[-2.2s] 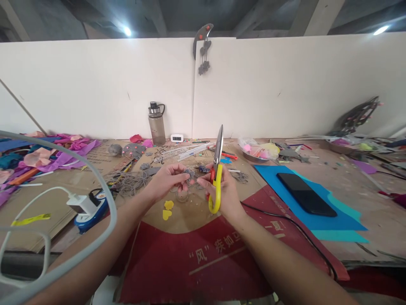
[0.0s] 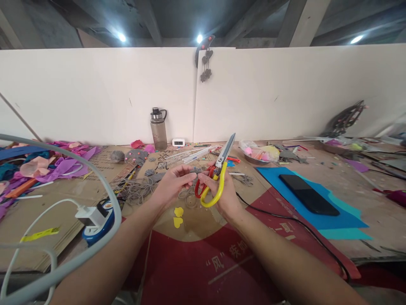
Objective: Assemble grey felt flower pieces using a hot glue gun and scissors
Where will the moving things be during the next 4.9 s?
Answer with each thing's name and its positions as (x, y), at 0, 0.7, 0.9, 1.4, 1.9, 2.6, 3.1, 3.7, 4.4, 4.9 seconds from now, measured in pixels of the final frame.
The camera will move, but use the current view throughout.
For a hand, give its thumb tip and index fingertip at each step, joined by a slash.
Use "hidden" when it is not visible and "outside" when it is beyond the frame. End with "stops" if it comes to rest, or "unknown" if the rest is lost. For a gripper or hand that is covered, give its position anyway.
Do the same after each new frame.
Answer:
scissors with yellow and red handles: (217, 173) (209, 176) (208, 176) (214, 174) (204, 185) (194, 200) (204, 203) stops
grey felt flower piece: (195, 173) (177, 172) (170, 196) (168, 198) (169, 194) (178, 170) (198, 177) stops
left hand: (197, 175)/(194, 173) (178, 170)/(177, 168) (174, 194)/(174, 191) (147, 160)/(147, 163) (169, 200)/(173, 194) (180, 173)/(175, 177) (197, 181)/(193, 183) stops
right hand: (200, 173)/(210, 165) (196, 179)/(203, 170) (196, 180)/(203, 171) (200, 175)/(205, 168) (192, 186)/(194, 181) (201, 206)/(199, 197) (200, 177)/(200, 176) (200, 179)/(202, 177) (199, 179)/(202, 178) (201, 176)/(206, 171)

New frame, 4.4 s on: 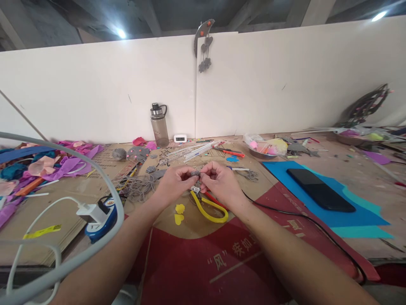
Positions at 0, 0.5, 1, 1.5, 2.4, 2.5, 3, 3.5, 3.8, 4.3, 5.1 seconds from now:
grey felt flower piece: (197, 175) (196, 172) (196, 172) (197, 172) (197, 172) (198, 172) (198, 172) (198, 173) (198, 173) (197, 173) (170, 156)
left hand: (197, 178)/(195, 184) (197, 175)/(195, 181) (194, 176)/(197, 176) (196, 174)/(195, 181) (195, 177)/(197, 178) (195, 177)/(197, 177) (196, 176)/(197, 179) (196, 178)/(199, 178) (196, 176)/(197, 180) (195, 175)/(195, 178) (172, 156)/(168, 162)
right hand: (199, 175)/(203, 174) (201, 172)/(206, 167) (202, 174)/(203, 173) (203, 175)/(205, 175) (202, 173)/(204, 174) (202, 173)/(204, 174) (203, 175)/(205, 175) (203, 175)/(204, 176) (202, 176)/(203, 178) (201, 175)/(204, 175) (208, 202)/(209, 196)

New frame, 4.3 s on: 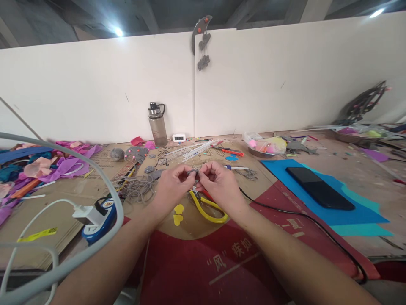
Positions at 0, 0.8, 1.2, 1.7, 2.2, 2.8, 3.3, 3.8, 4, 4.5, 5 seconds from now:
scissors with yellow and red handles: (203, 201) (199, 196) (200, 185) (198, 178) stops
grey felt flower piece: (195, 173) (169, 156) (161, 153) (167, 154) (166, 155) (166, 155) (167, 156) (168, 158) stops
left hand: (193, 175)/(194, 178) (170, 155)/(167, 162) (162, 152)/(159, 155) (168, 154)/(164, 157) (170, 155)/(167, 157) (170, 155)/(168, 157) (171, 155)/(168, 159) (172, 157)/(167, 161) (173, 158)/(169, 161) (172, 157)/(166, 161) (173, 158)/(170, 160)
right hand: (200, 175)/(202, 174) (207, 202)/(208, 195) (208, 194)/(202, 180) (200, 186)/(192, 170) (201, 188)/(192, 171) (200, 184)/(194, 169) (201, 182)/(196, 169) (203, 181)/(198, 169) (204, 182)/(198, 170) stops

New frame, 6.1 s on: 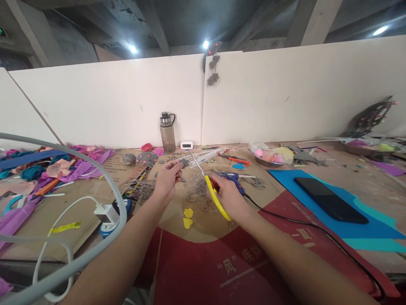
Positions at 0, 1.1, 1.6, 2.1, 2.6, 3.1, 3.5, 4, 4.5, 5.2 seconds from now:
right hand: (210, 189)/(203, 184) (210, 187)/(207, 176) stops

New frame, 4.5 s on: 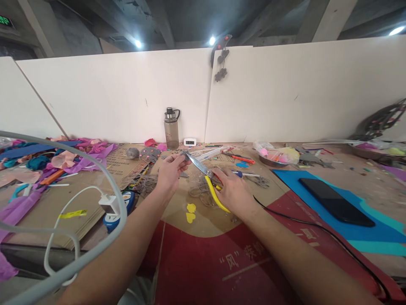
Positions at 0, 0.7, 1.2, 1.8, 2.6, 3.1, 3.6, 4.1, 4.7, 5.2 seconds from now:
scissors with yellow and red handles: (209, 178) (210, 178) (210, 180) (209, 178) (211, 178) (211, 177) (212, 182) (210, 198) stops
grey felt flower piece: (185, 156) (186, 157) (186, 158) (184, 157) (187, 157) (187, 158) (179, 154) (199, 160) (207, 169) (197, 163)
left hand: (187, 154)/(183, 158) (188, 156)/(184, 158) (188, 156)/(184, 159) (186, 155)/(183, 158) (190, 157)/(186, 159) (189, 157)/(186, 159) (180, 153)/(175, 157) (198, 161)/(195, 163) (208, 170)/(206, 173) (198, 163)/(192, 165)
right hand: (214, 184)/(213, 174) (213, 185)/(211, 173) (214, 184)/(210, 173) (214, 185)/(212, 174) (214, 183)/(212, 173) (215, 181)/(212, 173) (212, 185)/(212, 180) (211, 175)/(208, 171) (214, 169)/(210, 171) (221, 165)/(222, 178)

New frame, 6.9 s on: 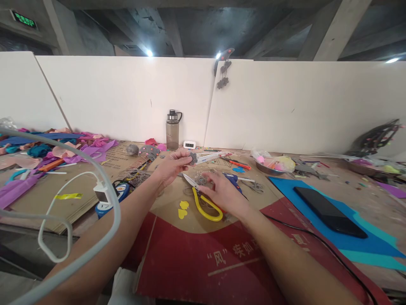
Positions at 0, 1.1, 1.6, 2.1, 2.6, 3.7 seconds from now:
grey felt flower piece: (193, 158) (198, 161) (187, 156) (206, 168) (207, 167) (200, 167)
left hand: (193, 158)/(191, 157) (198, 163)/(196, 162) (187, 154)/(185, 157) (203, 169)/(202, 166) (207, 176)/(208, 160) (205, 170)/(203, 162)
right hand: (200, 187)/(201, 176) (204, 174)/(205, 176) (239, 165)/(235, 186) (212, 166)/(213, 171) (211, 169)/(215, 168) (218, 164)/(217, 167)

